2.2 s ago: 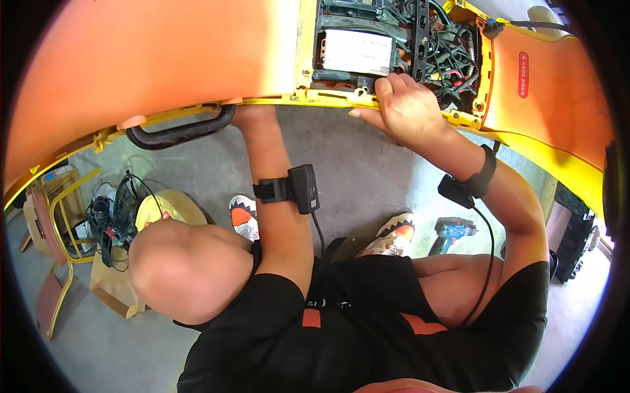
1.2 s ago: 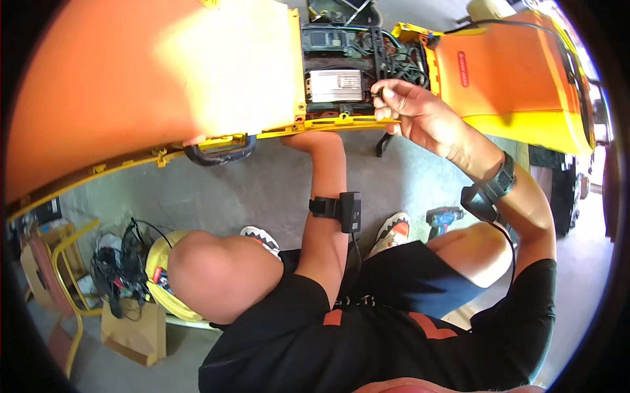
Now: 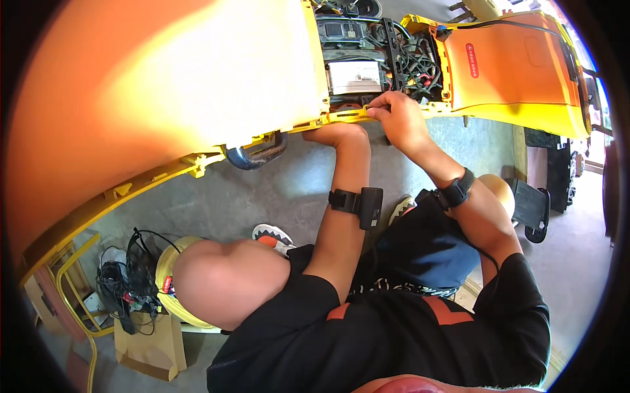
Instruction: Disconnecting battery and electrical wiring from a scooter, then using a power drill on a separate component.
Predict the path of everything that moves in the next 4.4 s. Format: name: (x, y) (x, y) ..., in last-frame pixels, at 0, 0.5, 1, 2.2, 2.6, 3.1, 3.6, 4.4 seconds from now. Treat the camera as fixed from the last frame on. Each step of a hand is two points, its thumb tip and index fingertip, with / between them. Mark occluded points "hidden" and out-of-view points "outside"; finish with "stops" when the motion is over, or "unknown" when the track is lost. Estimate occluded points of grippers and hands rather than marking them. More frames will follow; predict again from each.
left hand: (299, 114)/(314, 95) (299, 113)/(312, 90) (298, 114)/(311, 88) (354, 116)/(341, 118) (349, 123)/(346, 116) (342, 122)/(343, 118) (342, 121)/(342, 118) (344, 117)/(344, 116)
right hand: (371, 110)/(376, 107) (366, 109)/(374, 108) (363, 108)/(378, 98) (356, 122)/(364, 115) (357, 119)/(363, 116) (357, 118)/(364, 115) (352, 119)/(363, 114) (349, 123)/(364, 119)

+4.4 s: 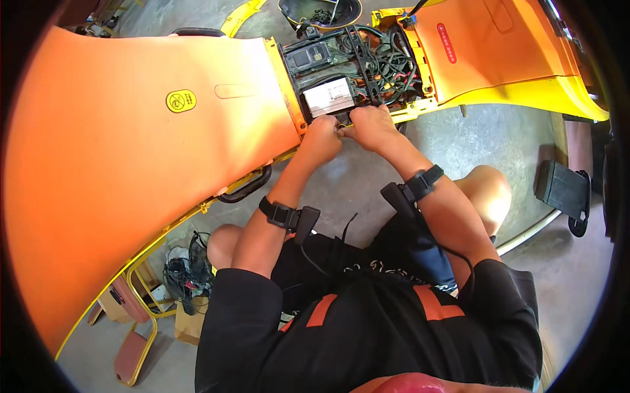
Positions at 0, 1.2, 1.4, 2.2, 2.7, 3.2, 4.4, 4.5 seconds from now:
left hand: (334, 130)/(337, 129) (338, 131)/(333, 130) (340, 139)/(336, 132) (339, 141)/(334, 134) (339, 143)/(336, 137) (338, 141)/(334, 135) (258, 147)/(268, 125) (255, 149)/(266, 126)
right hand: (341, 135)/(358, 127) (343, 132)/(357, 126) (343, 132)/(358, 126) (346, 130)/(358, 128) (346, 134)/(357, 127) (343, 131)/(354, 124) (353, 123)/(357, 108) (351, 123)/(356, 110)

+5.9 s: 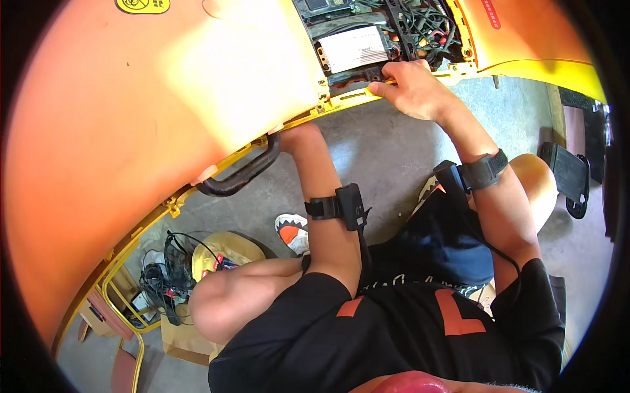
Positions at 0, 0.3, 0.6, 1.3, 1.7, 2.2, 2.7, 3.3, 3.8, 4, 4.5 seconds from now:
left hand: (253, 111)/(259, 90) (253, 111)/(260, 90) (255, 110)/(264, 90) (258, 110)/(266, 90) (246, 99)/(255, 84) (235, 97)/(247, 81) (233, 100)/(245, 82) (234, 105)/(247, 86) (236, 111)/(251, 90) (240, 115)/(254, 94) (241, 128)/(252, 105)
right hand: (373, 86)/(394, 87) (373, 86)/(391, 86) (373, 86)/(392, 88) (372, 86)/(394, 89) (373, 85)/(393, 87) (370, 90)/(389, 91) (371, 96)/(390, 95) (371, 93)/(390, 93) (370, 95)/(388, 95) (371, 98)/(388, 96) (366, 105)/(386, 100)

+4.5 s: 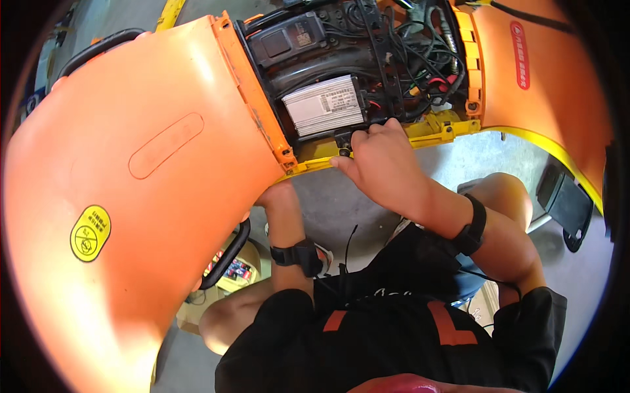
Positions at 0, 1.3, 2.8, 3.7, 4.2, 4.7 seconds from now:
left hand: (220, 179)/(230, 145) (227, 159)/(232, 121) (286, 134)/(291, 112) (277, 138)/(278, 114) (275, 140)/(278, 114) (279, 143)/(279, 114)
right hand: (336, 166)/(359, 156) (331, 143)/(352, 121) (331, 135)/(353, 110) (326, 140)/(349, 119) (325, 142)/(347, 119) (333, 144)/(324, 133)

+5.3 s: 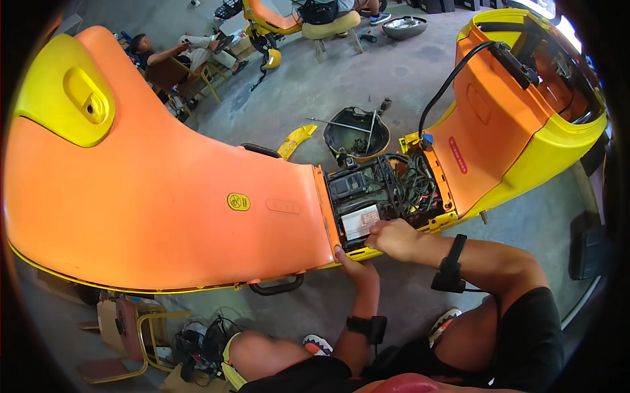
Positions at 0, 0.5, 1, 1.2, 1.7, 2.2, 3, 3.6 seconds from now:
left hand: (334, 252)/(343, 237) (337, 243)/(337, 234) (343, 243)/(337, 240) (342, 243)/(336, 238) (341, 244)/(339, 236) (338, 244)/(338, 236) (336, 245)/(336, 233) (334, 247)/(337, 232)

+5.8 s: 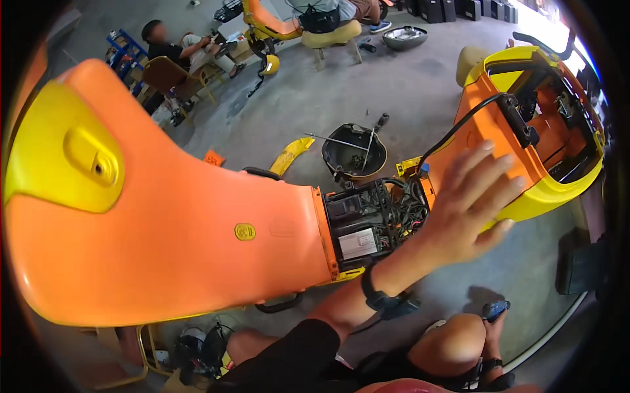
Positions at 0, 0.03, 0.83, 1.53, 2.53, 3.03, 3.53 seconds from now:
blue and black cordless drill: (495, 310) (496, 312) (456, 372) outside hidden hidden hidden
left hand: (505, 220)/(520, 179) (510, 221)/(525, 179) (481, 209)/(488, 179) (456, 221)/(482, 176) (573, 119)/(571, 141) (572, 64)/(575, 71) (570, 86)/(574, 98)
right hand: (485, 321)/(503, 302) (486, 322)/(504, 303) (466, 370)/(478, 365) outside unknown

